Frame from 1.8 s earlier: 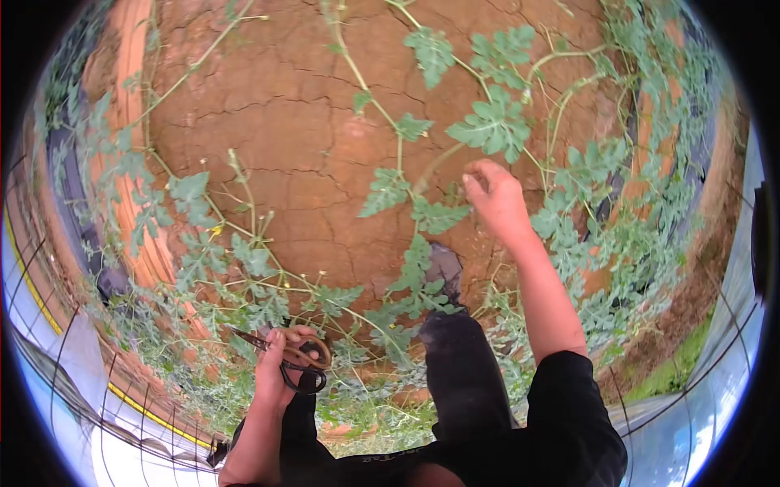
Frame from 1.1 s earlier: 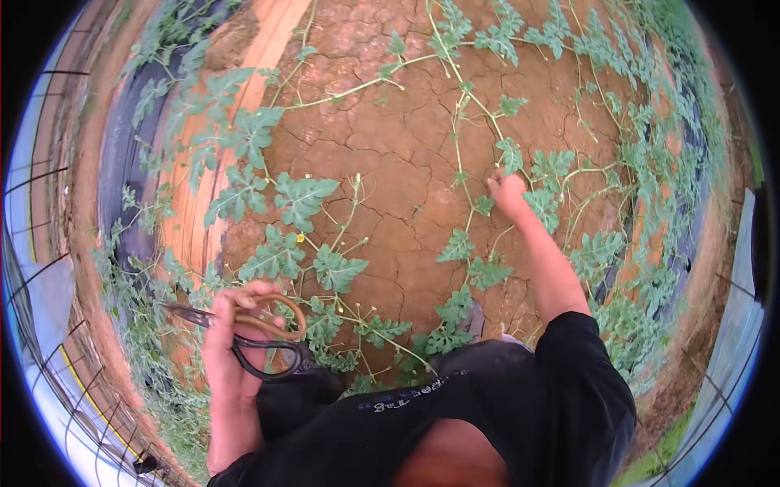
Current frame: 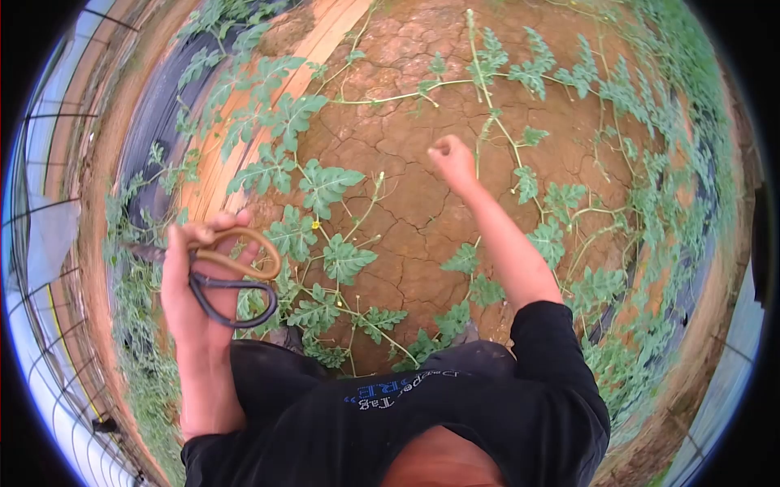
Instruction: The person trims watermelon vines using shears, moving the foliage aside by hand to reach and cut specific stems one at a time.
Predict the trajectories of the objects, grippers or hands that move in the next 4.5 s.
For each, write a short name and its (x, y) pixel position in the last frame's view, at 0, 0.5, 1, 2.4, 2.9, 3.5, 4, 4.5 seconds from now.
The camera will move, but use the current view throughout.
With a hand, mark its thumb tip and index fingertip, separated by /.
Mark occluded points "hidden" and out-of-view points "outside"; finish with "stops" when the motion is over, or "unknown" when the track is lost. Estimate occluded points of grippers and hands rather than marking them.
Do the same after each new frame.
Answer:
metal shears with loop handles: (213, 268) (207, 309) (218, 318) (211, 332) (214, 327) (212, 343) (226, 341) (234, 330)
left hand: (178, 227)/(211, 243) (168, 279)/(196, 287) (177, 289)/(206, 297) (173, 312)/(200, 315) (176, 310)/(202, 312) (180, 325)/(207, 329) (184, 316)/(215, 322) (196, 304)/(224, 313)
right hand: (426, 151)/(435, 146) (418, 114)/(425, 112) (426, 113)/(433, 113) (398, 81)/(401, 82) (352, 128)/(356, 123) (305, 136)/(307, 130) (352, 124)/(355, 120) (473, 85)/(478, 87)

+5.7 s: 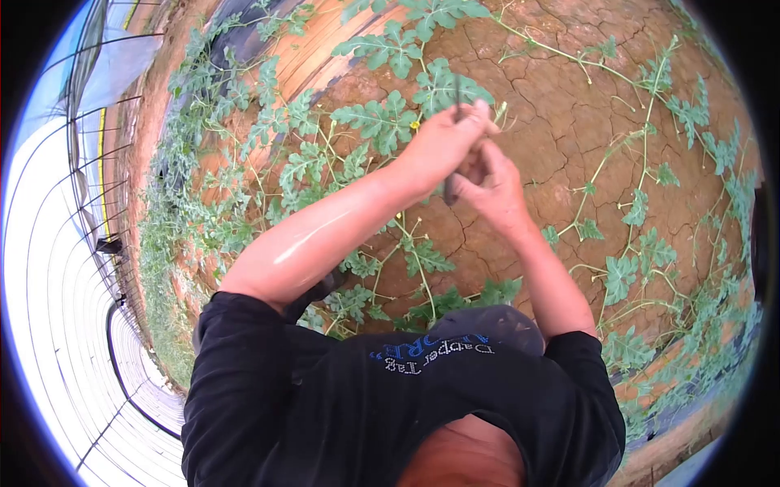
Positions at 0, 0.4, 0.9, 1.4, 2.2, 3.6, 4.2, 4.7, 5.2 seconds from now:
metal shears with loop handles: (455, 152) (497, 204) (459, 219) (452, 210) (451, 209) (486, 232) (397, 221) (391, 212) (350, 151)
left hand: (477, 105)/(491, 133) (428, 200)/(421, 188) (422, 200)/(420, 189) (419, 195)/(419, 187) (420, 194)/(419, 187) (344, 193)/(355, 192) (360, 172)/(360, 171) (323, 147)/(327, 152) (260, 157)/(264, 158)
right hand: (446, 178)/(458, 150) (487, 214)/(504, 202) (448, 221)/(476, 224) (441, 215)/(469, 213) (440, 216)/(469, 211) (461, 225)/(491, 226) (382, 193)/(389, 227) (382, 188)/(380, 219) (340, 144)/(354, 170)

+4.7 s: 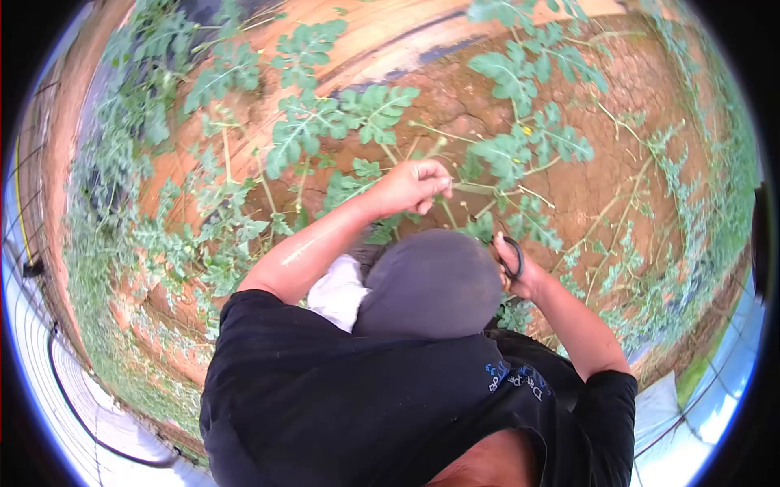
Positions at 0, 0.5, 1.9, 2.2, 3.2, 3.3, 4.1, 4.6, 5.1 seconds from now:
metal shears with loop handles: (507, 256) (484, 197) (543, 202) (540, 195) (499, 204) (475, 208) (347, 151) (382, 136) (294, 81)
watermelon vine with broad leaves: (375, 118) (375, 118) (375, 118) (341, 122) (344, 113) (343, 115) (337, 114) (311, 117) (311, 117)
left hand: (443, 181)/(442, 187) (303, 172)/(306, 172) (310, 142)/(310, 136) (316, 160)/(307, 144) (315, 141)/(307, 137) (312, 143)/(305, 138) (308, 148)/(305, 147) (205, 125)/(199, 132) (225, 122)/(225, 121)
right hand: (496, 231)/(489, 259) (478, 188)/(478, 214) (561, 182)/(529, 206) (559, 176)/(527, 201) (497, 190)/(487, 215) (470, 197)/(467, 220) (313, 146)/(348, 162) (365, 126)/(385, 154) (272, 85)/(304, 100)

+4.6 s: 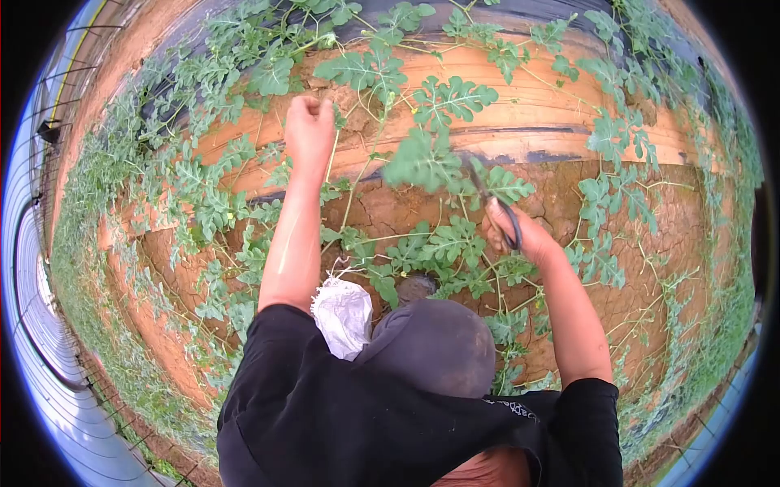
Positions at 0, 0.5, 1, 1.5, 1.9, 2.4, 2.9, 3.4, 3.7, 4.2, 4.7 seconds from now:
metal shears with loop handles: (497, 212) (456, 126) (398, 99) (495, 142) (509, 156) (444, 154) (445, 86) (414, 58) (447, 89) (518, 164) (543, 203)
watermelon vine with broad leaves: (441, 166) (441, 166) (441, 166) (441, 166) (446, 168) (418, 168) (399, 139) (387, 131) (386, 146) (439, 165) (439, 165)
left hand: (333, 108)/(321, 112) (357, 119)/(355, 118) (360, 124)/(357, 124) (329, 97)/(321, 80) (437, 128)/(437, 119) (406, 141)/(416, 129) (381, 128)/(384, 115) (368, 134)/(368, 123) (358, 136)/(358, 128) (456, 55)/(451, 46) (465, 68)/(457, 65)
right hand: (491, 197)/(488, 227) (441, 118)/(449, 146) (383, 92)/(398, 124) (486, 128)/(480, 158) (499, 142)/(501, 166) (431, 148)/(457, 153) (433, 69)/(436, 105) (403, 29)/(399, 58) (439, 68)/(441, 99) (522, 147)/(504, 168) (551, 187)/(530, 204)

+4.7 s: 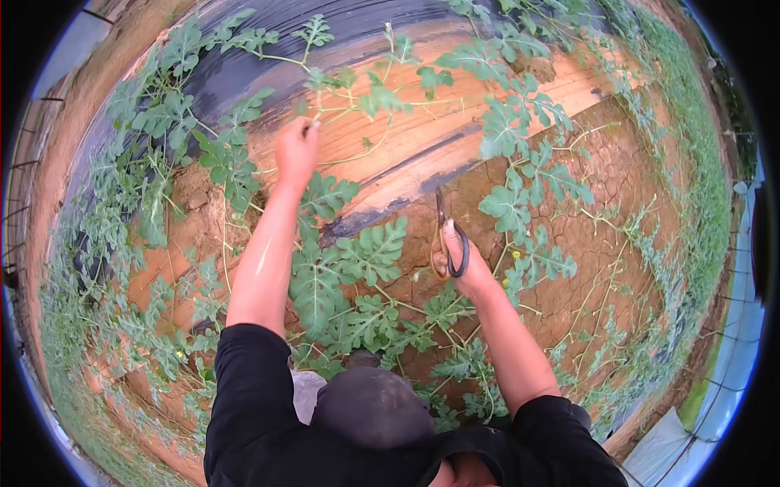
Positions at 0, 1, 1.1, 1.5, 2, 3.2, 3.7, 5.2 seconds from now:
metal shears with loop handles: (447, 241) (463, 88) (467, 98) (467, 237) (552, 200) (575, 267) (541, 398) (569, 382)
thin vine shoot with small leaves: (375, 97) (341, 87) (331, 88) (339, 101) (351, 119) (351, 119) (351, 119) hidden
left hand: (319, 129)/(311, 128) (275, 114)/(279, 117) (268, 120)/(273, 120) (275, 118)/(276, 118) (468, 196)/(462, 188) (452, 217)/(443, 202) (549, 243)/(537, 229) (535, 340)/(529, 332)
right hand: (449, 221)/(434, 246) (455, 64)/(452, 91) (457, 75)/(453, 102) (459, 244)/(473, 251) (546, 180)/(544, 207) (579, 251)/(554, 271) (543, 388)/(544, 389) (580, 373)/(561, 384)

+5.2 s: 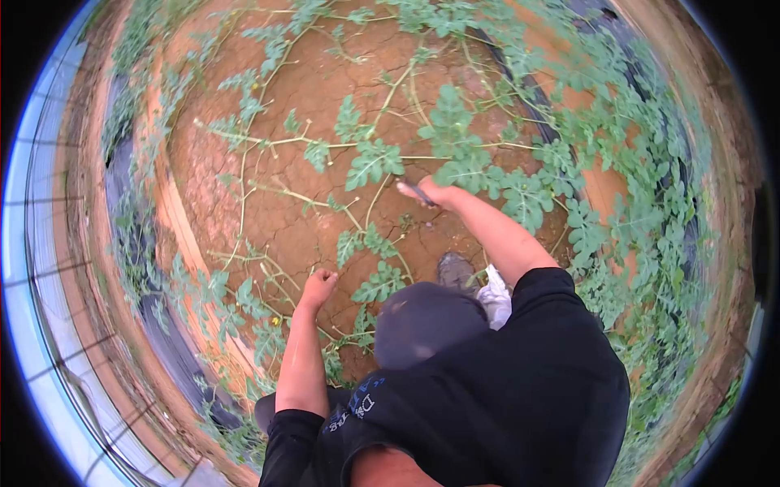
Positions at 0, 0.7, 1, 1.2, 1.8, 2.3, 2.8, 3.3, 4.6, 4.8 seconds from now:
metal shears with loop handles: (419, 194) (555, 142) (563, 106) (581, 100) (566, 100) (539, 99) (535, 95) (531, 89) (588, 179) (595, 146)
left hand: (336, 275)/(331, 278) (343, 255)/(326, 251) (345, 259)/(325, 252) (345, 261)/(324, 252) (332, 265)/(322, 255) (333, 255)/(331, 251) (336, 252)/(335, 252) (326, 260)/(323, 257) (346, 252)/(337, 251) (349, 254)/(339, 253)
right hand: (398, 185)/(424, 202) (556, 126)/(544, 148) (553, 93)/(568, 116) (563, 83)/(578, 110) (552, 88)/(561, 106) (531, 89)/(547, 102) (529, 89)/(541, 102) (523, 85)/(541, 97) (577, 162)/(590, 180) (587, 132)/(599, 155)

